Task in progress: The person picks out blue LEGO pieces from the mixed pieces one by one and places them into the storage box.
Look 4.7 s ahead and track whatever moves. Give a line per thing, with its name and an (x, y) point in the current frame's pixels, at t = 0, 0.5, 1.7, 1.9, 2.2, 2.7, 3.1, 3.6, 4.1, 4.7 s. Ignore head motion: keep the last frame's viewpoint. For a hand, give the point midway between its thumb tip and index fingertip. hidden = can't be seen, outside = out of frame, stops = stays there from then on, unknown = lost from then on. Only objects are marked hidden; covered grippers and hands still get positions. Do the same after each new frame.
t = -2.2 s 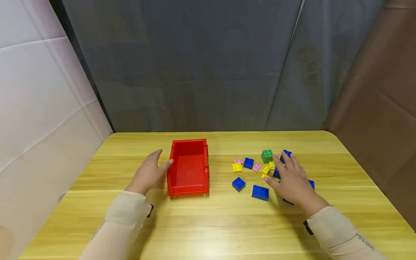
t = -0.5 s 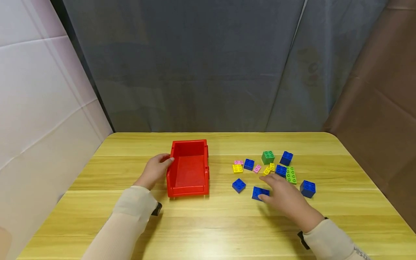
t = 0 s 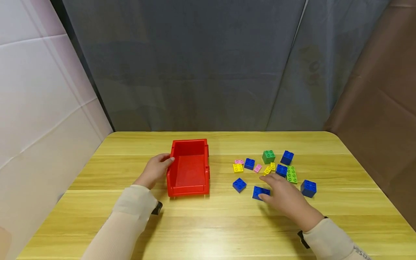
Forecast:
blue rectangular LEGO brick: (261, 193) (261, 193) (261, 193) (261, 193) (260, 193) (259, 192) (259, 192) (256, 191) (239, 188) (216, 186)
right hand: (250, 186) (250, 186) (250, 189) (249, 190) (250, 192) (249, 192) (248, 193) (245, 191) (227, 188) (204, 187)

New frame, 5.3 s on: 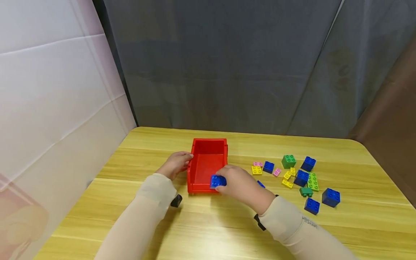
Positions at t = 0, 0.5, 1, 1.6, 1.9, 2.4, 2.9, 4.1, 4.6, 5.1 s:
blue rectangular LEGO brick: (218, 181) (208, 180) (202, 175) (199, 176) (198, 177) (197, 177) stops
right hand: (207, 182) (197, 180) (191, 175) (188, 176) (187, 177) (187, 177) (187, 178) stops

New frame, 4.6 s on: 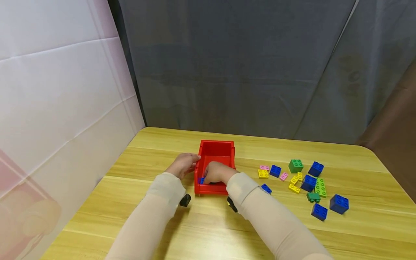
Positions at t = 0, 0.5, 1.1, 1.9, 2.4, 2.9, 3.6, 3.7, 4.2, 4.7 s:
right hand: (198, 181) (195, 182) (198, 172) (222, 166) (237, 169) (242, 174) (249, 185) (249, 186) stops

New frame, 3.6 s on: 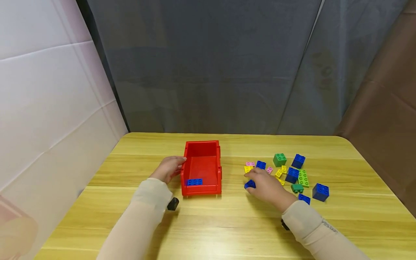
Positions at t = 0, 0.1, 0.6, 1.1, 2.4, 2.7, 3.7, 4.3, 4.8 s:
blue square LEGO brick: (250, 185) (250, 185) (250, 185) (250, 185) (249, 187) (249, 187) (242, 184) (234, 181) (227, 180)
right hand: (236, 182) (237, 183) (238, 183) (238, 185) (238, 185) (238, 185) (230, 182) (223, 179) (216, 178)

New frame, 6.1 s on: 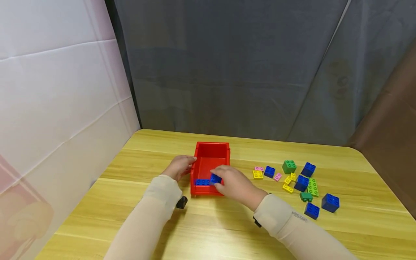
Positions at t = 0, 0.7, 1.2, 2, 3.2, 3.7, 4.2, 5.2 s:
blue square LEGO brick: (216, 178) (209, 174) (207, 172) (202, 173) (200, 175) stops
right hand: (203, 178) (197, 172) (195, 170) (192, 172) (190, 174) (191, 177) (191, 177) (193, 173)

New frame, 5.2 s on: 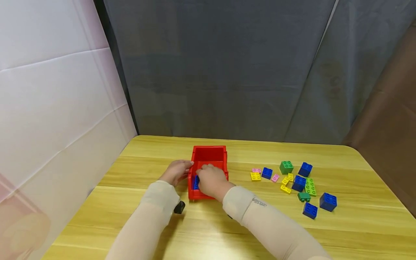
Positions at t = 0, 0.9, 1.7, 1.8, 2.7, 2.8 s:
right hand: (190, 177) (201, 179) (227, 181) (230, 181) (264, 186) (268, 187)

